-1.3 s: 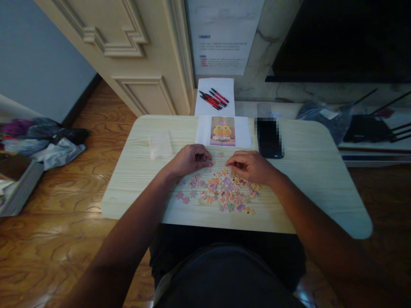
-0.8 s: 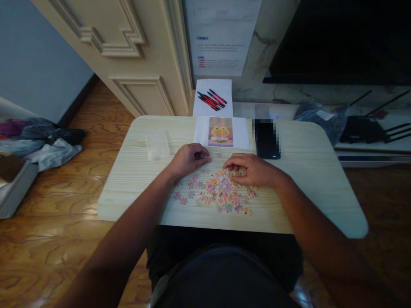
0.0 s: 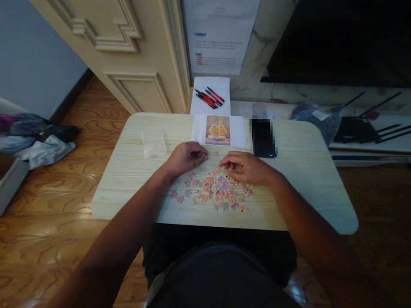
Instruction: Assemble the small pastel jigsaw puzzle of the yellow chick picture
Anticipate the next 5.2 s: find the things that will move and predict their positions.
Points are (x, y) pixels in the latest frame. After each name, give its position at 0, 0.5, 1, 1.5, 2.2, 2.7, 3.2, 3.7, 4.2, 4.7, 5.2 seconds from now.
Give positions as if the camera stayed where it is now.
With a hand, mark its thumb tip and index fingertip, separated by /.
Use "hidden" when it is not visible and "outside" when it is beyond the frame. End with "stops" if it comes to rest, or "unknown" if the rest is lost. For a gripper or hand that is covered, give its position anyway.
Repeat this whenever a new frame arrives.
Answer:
peach-yellow puzzle piece: hidden (219, 171) (221, 164) (219, 159) (219, 161) (220, 163) (220, 163) (219, 169) hidden hidden hidden
orange-pink puzzle piece: hidden hidden hidden hidden hidden hidden hidden hidden (209, 181) (219, 167) (219, 164)
right hand: (229, 172)/(220, 168) (221, 173)/(219, 171) (220, 166)/(222, 164) (220, 161)/(217, 159) (219, 161)/(217, 160) (220, 162)/(221, 162) (221, 164)/(220, 162) (221, 175)/(219, 174) (211, 184)/(209, 182) (219, 169)/(219, 168) (219, 168)/(218, 164)

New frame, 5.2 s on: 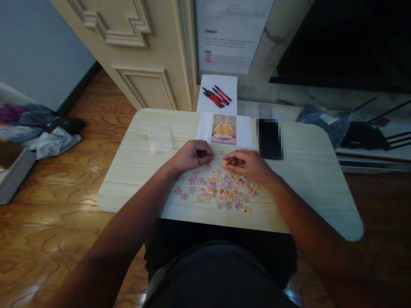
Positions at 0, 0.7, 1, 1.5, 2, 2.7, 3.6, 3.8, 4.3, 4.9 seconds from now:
orange-pink puzzle piece: (224, 163) (222, 167) (225, 172) (219, 175) hidden hidden hidden hidden hidden hidden
left hand: (213, 159)/(212, 160) (213, 161)/(215, 160) (213, 160)/(214, 160) (211, 156)/(212, 157) (209, 153)/(210, 153) (210, 155)/(210, 155) (208, 163)/(211, 160) (209, 164)/(211, 163) (198, 178)/(200, 179) (194, 184)/(196, 186)
right hand: (224, 167)/(223, 163) (220, 171)/(224, 168) (224, 175)/(226, 171) (223, 177)/(221, 177) (223, 178)/(221, 179) (222, 177)/(221, 179) (224, 168)/(221, 170) (223, 170)/(221, 172) (224, 169)/(222, 171) (227, 165)/(226, 169)

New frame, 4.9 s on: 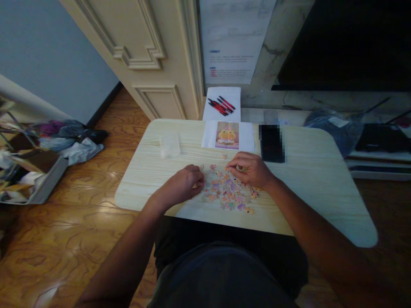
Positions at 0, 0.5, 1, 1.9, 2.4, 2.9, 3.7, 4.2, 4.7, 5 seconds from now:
pink puzzle piece: hidden hidden hidden (200, 172) (226, 163) (229, 162) (230, 158) (228, 164) stops
left hand: (200, 185)/(201, 187) (198, 185)/(199, 184) (198, 182)/(197, 185) (201, 174)/(204, 174) (221, 167)/(224, 165) (217, 165)/(221, 163) (216, 174)/(216, 174) (215, 174)/(215, 172) (225, 169)/(225, 165) (224, 168)/(223, 170)
right hand: (229, 168)/(228, 171) (230, 168)/(229, 171) (230, 168)/(228, 171) (228, 169)/(225, 169) (226, 167)/(227, 164) (228, 164)/(230, 161) (230, 160)/(230, 159) (227, 165)/(227, 164) (226, 167)/(226, 167) (228, 167)/(228, 167)

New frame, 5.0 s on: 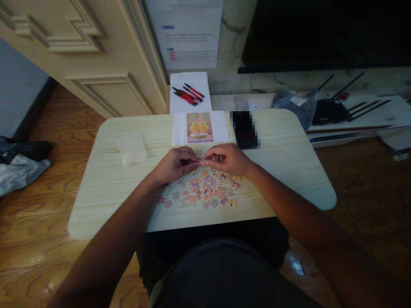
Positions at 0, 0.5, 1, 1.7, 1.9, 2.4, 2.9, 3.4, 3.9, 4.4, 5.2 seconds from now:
pink puzzle piece: (202, 162) (203, 164) (204, 166) (199, 172) (199, 174) (199, 175) (200, 170) hidden hidden hidden hidden
pale mauve puzzle piece: hidden hidden hidden hidden hidden (213, 177) (206, 152) (203, 152) (204, 151) (206, 154) (204, 154)
left hand: (201, 165)/(200, 168) (201, 165)/(202, 167) (201, 168)/(201, 170) (199, 174)/(197, 177) (198, 175)/(197, 177) (198, 175)/(197, 177) (199, 171)/(198, 172) (193, 155)/(201, 155) stops
right hand: (204, 163)/(205, 163) (234, 186)/(231, 184) (236, 187)/(237, 188) (209, 161)/(210, 162) (209, 170)/(212, 169) (214, 179)/(215, 180) (207, 157)/(207, 154) (204, 155)/(204, 154) (205, 155)/(205, 153) (210, 157)/(210, 155) (208, 157)/(208, 157)

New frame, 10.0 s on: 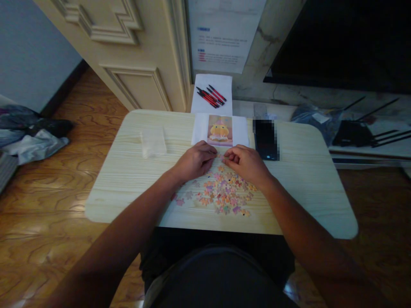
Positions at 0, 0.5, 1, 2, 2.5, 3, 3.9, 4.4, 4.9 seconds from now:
pastel pink puzzle piece: hidden hidden (217, 177) (222, 160) (218, 164) (219, 170) (219, 171) (218, 164) (218, 165)
right hand: (224, 160)/(226, 160) (225, 161)/(225, 159) (219, 182)/(220, 176) (220, 161)/(224, 163) (221, 163)/(225, 166) (221, 169)/(225, 173) (220, 173)/(220, 170) (218, 168)/(216, 165) (218, 168)/(221, 164)

